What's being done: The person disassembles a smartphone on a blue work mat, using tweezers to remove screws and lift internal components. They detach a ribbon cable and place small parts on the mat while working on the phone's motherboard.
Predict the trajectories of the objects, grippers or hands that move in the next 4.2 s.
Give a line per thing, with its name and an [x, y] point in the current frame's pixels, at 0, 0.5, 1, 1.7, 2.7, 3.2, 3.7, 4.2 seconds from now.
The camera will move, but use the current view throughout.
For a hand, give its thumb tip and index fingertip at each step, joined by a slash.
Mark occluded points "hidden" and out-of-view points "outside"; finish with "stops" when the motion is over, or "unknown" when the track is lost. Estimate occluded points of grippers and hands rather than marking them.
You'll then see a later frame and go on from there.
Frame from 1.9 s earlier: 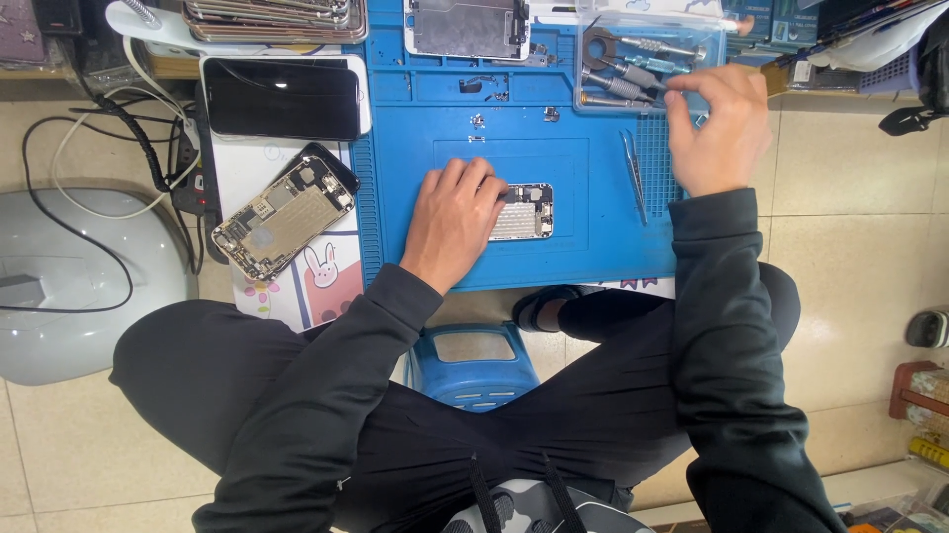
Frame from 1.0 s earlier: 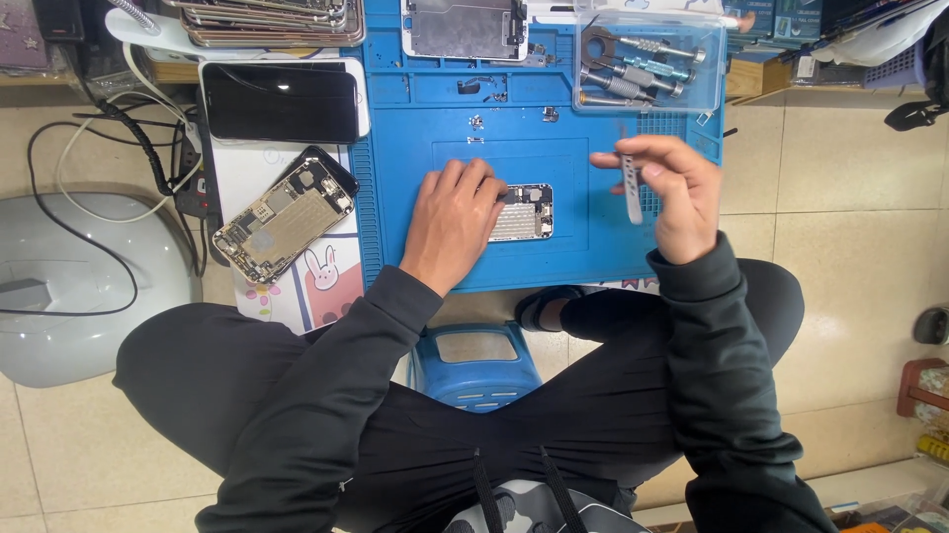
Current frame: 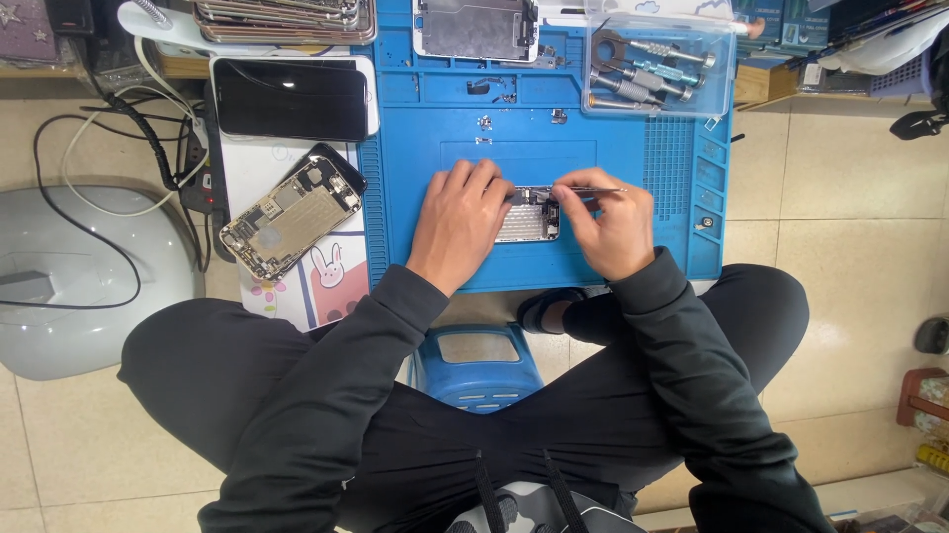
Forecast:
metal tweezers: [580, 192] [570, 196] [566, 196] [569, 194] [595, 188] [606, 184] [587, 224] [586, 225]
right hand: [559, 185]/[558, 187] [547, 191]/[546, 191] [544, 191]/[544, 191] [548, 189]/[545, 189] [556, 185]/[549, 189] [566, 183]/[560, 186] [548, 206]/[546, 211] [548, 207]/[544, 212]

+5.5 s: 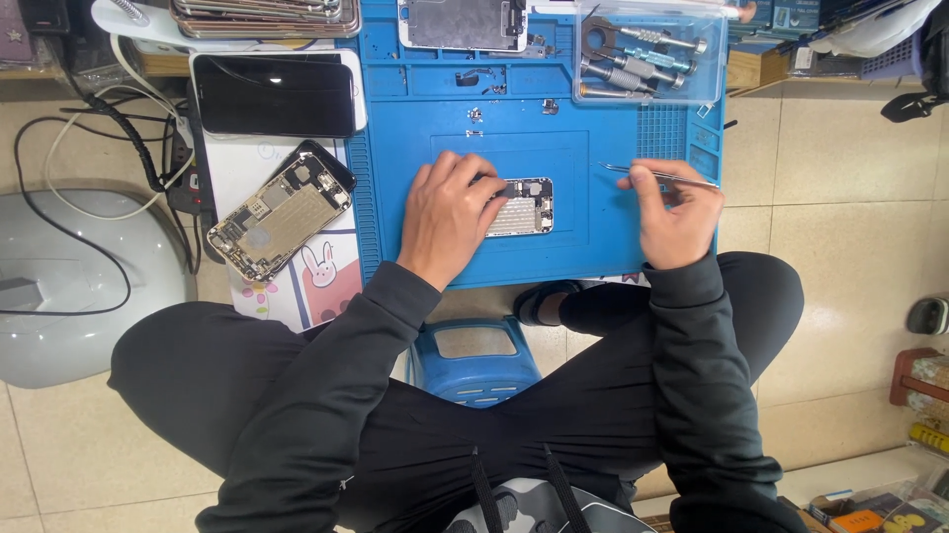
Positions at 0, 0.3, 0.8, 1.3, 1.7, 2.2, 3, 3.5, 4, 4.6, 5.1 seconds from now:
metal tweezers: [663, 178] [649, 184] [647, 183] [647, 184] [658, 182] [585, 210] [568, 223] [564, 233] [541, 231] [540, 226] [543, 222]
gray pedestal fan: [24, 295] [24, 295] [24, 295] [24, 295] [24, 295] [24, 295] [24, 295] [24, 295] outside outside outside
left hand: [503, 195]/[502, 188] [501, 196]/[500, 189] [499, 198]/[500, 189] [500, 197]/[499, 189] [499, 199]/[498, 189] [501, 196]/[499, 190] [468, 191]/[470, 180] outside outside outside outside
right hand: [636, 166]/[630, 165] [628, 179]/[622, 178] [627, 176]/[620, 176] [626, 176]/[620, 176] [635, 172]/[628, 173] [569, 196]/[560, 185] [560, 228]/[556, 211] [554, 233]/[549, 220] [532, 230]/[527, 217] [533, 227]/[528, 213] [536, 222]/[529, 212]

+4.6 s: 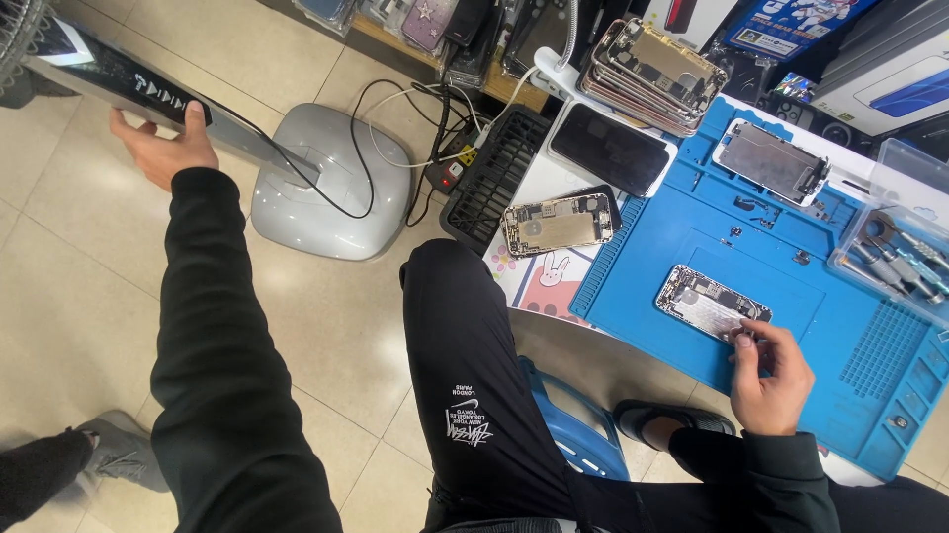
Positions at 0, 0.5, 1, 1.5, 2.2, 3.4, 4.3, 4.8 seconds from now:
metal tweezers: [753, 339] [757, 337] [758, 336] [764, 336] [762, 348] [771, 345] stops
gray pedestal fan: [208, 127] [194, 142] [195, 134] [198, 143] [85, 286] [114, 328] [178, 316] [206, 281]
left hand: [198, 103]/[115, 109] [190, 120]/[79, 120] [159, 79]/[70, 121] [144, 93]/[41, 116] [70, 202]/outside [97, 189]/outside [120, 155]/[21, 180] [132, 167]/[134, 184]

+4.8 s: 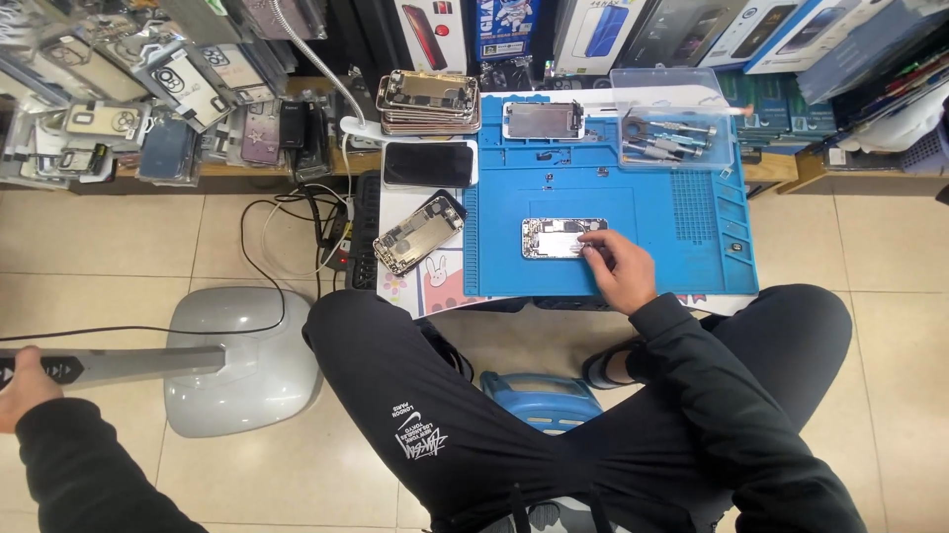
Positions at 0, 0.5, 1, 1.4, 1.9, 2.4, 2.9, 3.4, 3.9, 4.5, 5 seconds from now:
metal tweezers: [596, 246] [591, 244] [593, 247] [590, 238] [604, 210] [639, 195] [626, 211] [609, 210] [605, 228] stops
gray pedestal fan: [92, 366] [79, 367] [66, 368] [300, 247] stops
right hand: [585, 249]/[579, 242] [585, 246]/[577, 239] [584, 249]/[578, 241] [582, 235]/[569, 232] [614, 200]/[618, 185] [619, 192]/[616, 192] [606, 206]/[606, 205] [617, 214]/[613, 217] [597, 223]/[597, 220] stops

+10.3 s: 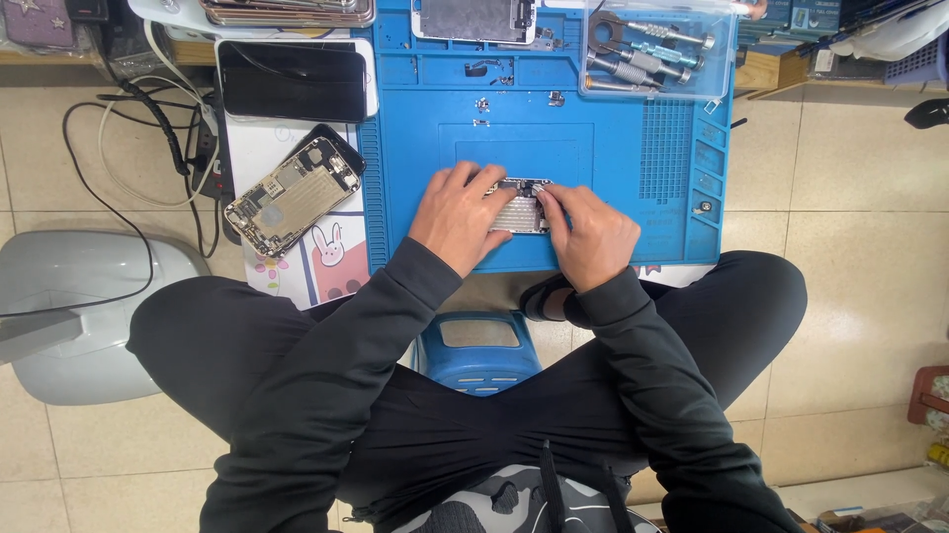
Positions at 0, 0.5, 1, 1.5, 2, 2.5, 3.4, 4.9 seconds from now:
metal tweezers: [555, 204] [560, 199] [564, 197] [566, 197] [568, 198] [555, 199] [532, 208] [526, 206]
left hand: [506, 232]/[510, 197] [507, 230]/[514, 191] [506, 233]/[523, 182] [507, 232]/[519, 183] [506, 233]/[515, 183] [489, 200]/[491, 183] [498, 188]/[492, 188] [496, 192]/[485, 184]
right hand: [543, 193]/[544, 191] [545, 181]/[548, 185] [551, 184]/[552, 184] [553, 179]/[553, 183] [553, 178]/[555, 185] [534, 198]/[546, 185] [525, 204]/[523, 185] [525, 205]/[520, 186]

